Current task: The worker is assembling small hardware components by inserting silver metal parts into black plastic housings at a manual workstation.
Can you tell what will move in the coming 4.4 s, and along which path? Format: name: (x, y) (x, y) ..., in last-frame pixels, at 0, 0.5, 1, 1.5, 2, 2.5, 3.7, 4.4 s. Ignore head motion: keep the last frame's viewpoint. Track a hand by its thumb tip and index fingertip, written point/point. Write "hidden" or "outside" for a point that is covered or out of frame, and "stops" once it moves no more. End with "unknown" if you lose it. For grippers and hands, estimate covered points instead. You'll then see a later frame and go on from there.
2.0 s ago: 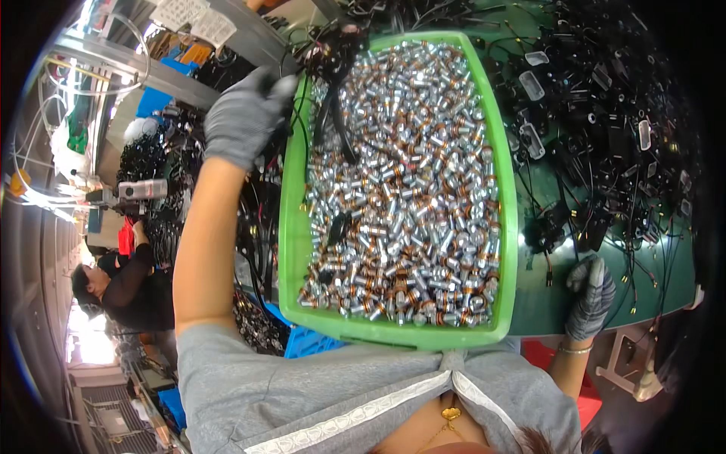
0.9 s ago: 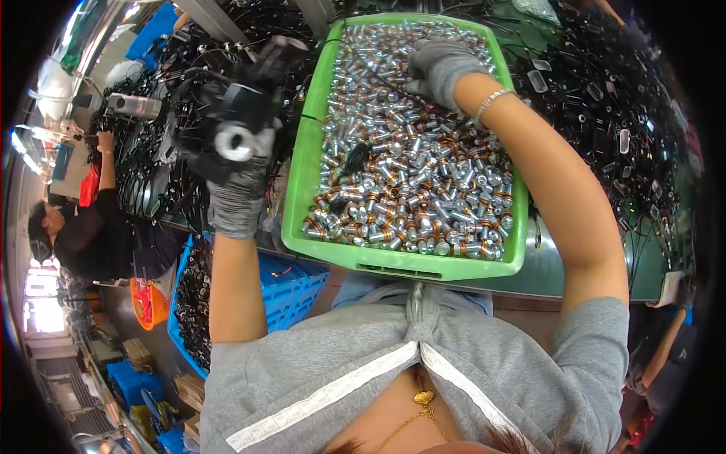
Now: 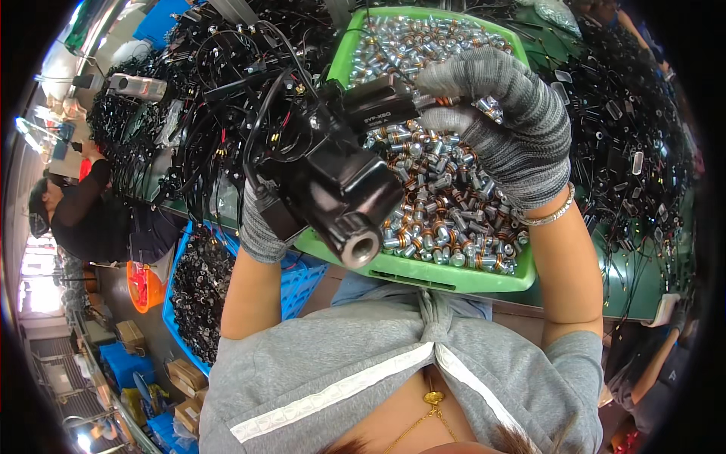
pair of black housings with cables: (335, 165) (353, 170) (334, 138) (346, 139) (316, 119) (284, 101) (355, 106) (379, 108)
silver piston with orange rings: (431, 101) (424, 95) (416, 87) (428, 85) (396, 56) (372, 48) (410, 64) hidden
silver piston with orange rings: hidden hidden hidden hidden hidden hidden (406, 120) (449, 125)
left hand: (332, 182)/(323, 149) (338, 179)/(332, 145) (319, 171)/(316, 142) (319, 169)/(312, 141) (311, 151)/(300, 124) (307, 144)/(304, 131) (326, 159)/(320, 132) (330, 156)/(322, 135)
right hand: (426, 128)/(421, 86) (426, 112)/(427, 79) (437, 90)/(414, 57) (440, 95)/(434, 43) (432, 94)/(428, 83) (445, 125)/(444, 123) (434, 142)/(439, 57) (439, 159)/(452, 94)

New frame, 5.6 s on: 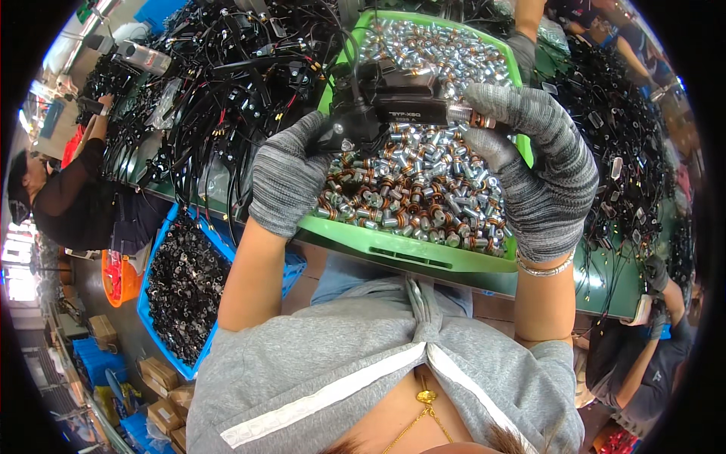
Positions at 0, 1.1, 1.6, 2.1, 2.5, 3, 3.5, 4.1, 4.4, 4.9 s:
pair of black housings with cables: (383, 104) (382, 113) (382, 122) (351, 117) outside hidden hidden hidden hidden hidden
silver piston with orange rings: hidden (425, 82) (422, 88) (406, 91) hidden hidden hidden hidden hidden hidden
silver piston with orange rings: (474, 118) (450, 123) (457, 131) (424, 136) hidden hidden hidden hidden hidden hidden
black housing with cable: hidden hidden hidden hidden (549, 210) (557, 220) (379, 135) (367, 131) (391, 135) (431, 178)
left hand: (329, 146)/(325, 121) (331, 152)/(325, 123) (328, 154)/(328, 125) (318, 146)/(318, 130) (264, 18)/(264, 22) (350, 41)/(347, 8) (388, 120)/(399, 100) (405, 148)/(383, 116) (425, 160)/(401, 116) (449, 219)/(438, 153)
right hand: (473, 143)/(481, 96) (460, 123)/(463, 114) (463, 152)/(470, 127) (440, 145)/(452, 146) (579, 151)/(578, 146) (537, 216)/(555, 203) (523, 190)/(546, 160) (467, 178)/(455, 161) (449, 200)/(435, 182) (491, 181)/(490, 151)

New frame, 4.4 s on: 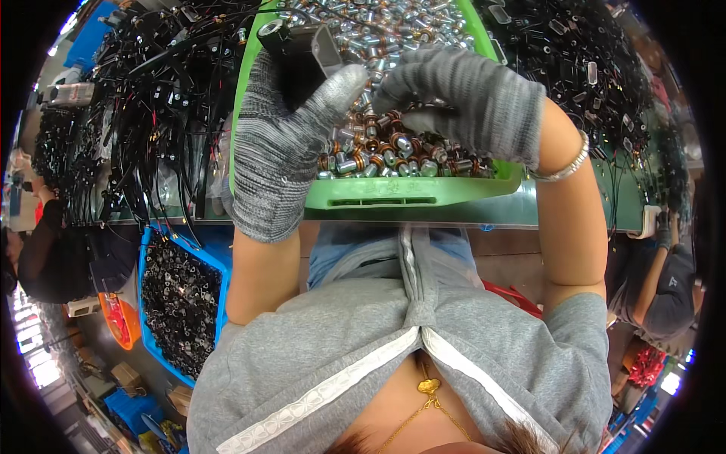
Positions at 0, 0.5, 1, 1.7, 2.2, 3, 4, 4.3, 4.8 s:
black housing with cable: (302, 59) (371, 97) (387, 115) (388, 118) (377, 127) outside hidden hidden hidden
silver piston with orange rings: hidden (450, 46) (429, 72) (421, 82) (428, 86) hidden hidden hidden hidden
black housing with cable: hidden hidden hidden hidden hidden hidden outside (256, 113) (260, 104)
left hand: (357, 79)/(317, 42) (413, 144)/(377, 73) (409, 158)/(383, 92) (401, 156)/(378, 93) (392, 159)/(374, 107) (378, 111)/(316, 26) (309, 65)/(320, 40) (205, 70)/(246, 41) (213, 86)/(222, 54)
right hand: (409, 128)/(387, 111) (450, 78)/(437, 42) (436, 87)/(422, 44) (453, 81)/(448, 40) (423, 107)/(414, 53) outside outside (450, 2)/outside (456, 80)/(443, 51)

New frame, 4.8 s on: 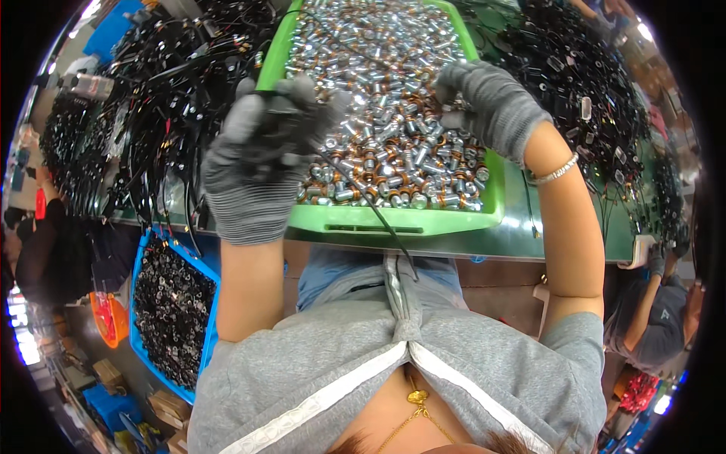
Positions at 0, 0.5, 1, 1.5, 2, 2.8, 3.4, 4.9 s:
black housing with cable: (278, 131) (375, 161) (393, 177) (397, 176) (400, 177) (375, 204) hidden hidden
silver piston with orange rings: hidden (395, 130) (383, 154) (386, 147) (390, 161) hidden hidden hidden
black housing with cable: hidden hidden hidden hidden hidden (527, 79) (527, 79) (314, 113)
left hand: (240, 108)/(250, 81) (404, 194)/(368, 82) (421, 199)/(407, 163) (427, 195)/(409, 168) (422, 196)/(407, 170) (415, 203)/(425, 179) (351, 135)/(283, 69) (352, 135)/(319, 91)
right hand: (453, 119)/(443, 92) (410, 148)/(389, 103) (401, 153)/(372, 129) (407, 161)/(380, 127) (399, 148)/(389, 109) (364, 178)/(405, 139) outside (420, 82)/(418, 72)

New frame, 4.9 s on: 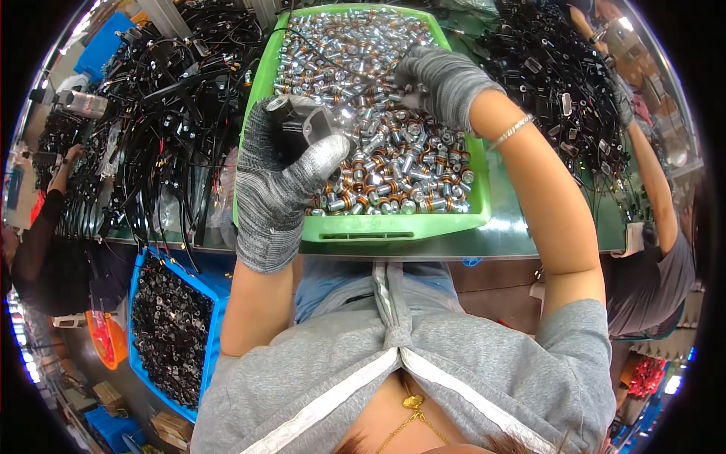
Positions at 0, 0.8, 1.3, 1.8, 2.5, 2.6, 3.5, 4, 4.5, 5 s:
black housing with cable: (304, 127) (364, 161) (380, 173) (384, 174) (353, 190) (358, 188) hidden hidden hidden hidden
silver piston with orange rings: hidden (370, 133) (392, 138) (398, 138) (397, 158) hidden hidden hidden hidden hidden
black housing with cable: hidden hidden hidden hidden hidden hidden hidden (518, 86) (331, 101) (365, 128)
black housing with cable: hidden hidden hidden hidden hidden hidden hidden hidden (268, 108) (321, 134)
left hand: (342, 146)/(309, 105) (397, 187)/(369, 147) (395, 191)/(375, 154) (400, 195)/(381, 144) (396, 223)/(390, 150) (398, 230)/(386, 143) (363, 165)/(341, 113) (362, 159)/(353, 108) (310, 143)/(294, 86) (381, 179)/(336, 91)
right hand: (404, 93)/(402, 83) (389, 139)/(368, 117) (402, 153)/(388, 125) (415, 167)/(395, 105) (397, 184)/(383, 151) (397, 182)/(379, 157) (442, 120)/(441, 94) (532, 83)/(523, 55) (444, 109)/(430, 81) (455, 162)/(440, 145)

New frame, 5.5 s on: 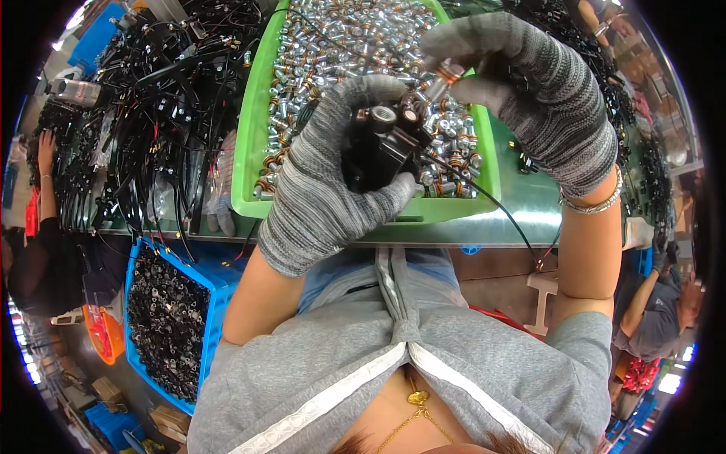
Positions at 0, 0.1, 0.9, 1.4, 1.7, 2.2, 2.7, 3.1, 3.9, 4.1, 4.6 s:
black housing with cable: (408, 131) (417, 137) (403, 155) (410, 162) (401, 167) (405, 155) (502, 3) hidden hidden hidden hidden
black housing with cable: (378, 145) (386, 151) (386, 175) (392, 180) (382, 184) (373, 175) (443, 174) (445, 172) (418, 142) (405, 136) (366, 120)
silver piston with orange rings: (442, 81) (430, 92) (415, 122) (426, 127) (410, 141) (408, 131) hidden hidden hidden hidden hidden
left hand: (412, 183)/(397, 95) (412, 185)/(398, 99) (412, 202)/(398, 105) (418, 210)/(408, 106) (394, 201)/(396, 115) (417, 215)/(385, 94) (425, 222)/(426, 159) (403, 191)/(411, 170) (404, 165)/(406, 127) (367, 136)/(365, 109) (376, 137)/(343, 85)
right hand: (455, 90)/(439, 51) (450, 98)/(428, 50) (433, 122)/(420, 98) (455, 136)/(425, 80) (417, 130)/(435, 110) (410, 180)/(397, 126) (543, 15)/outside outside (441, 100)/(438, 98) (444, 88)/(441, 89) (497, 103)/(489, 62)

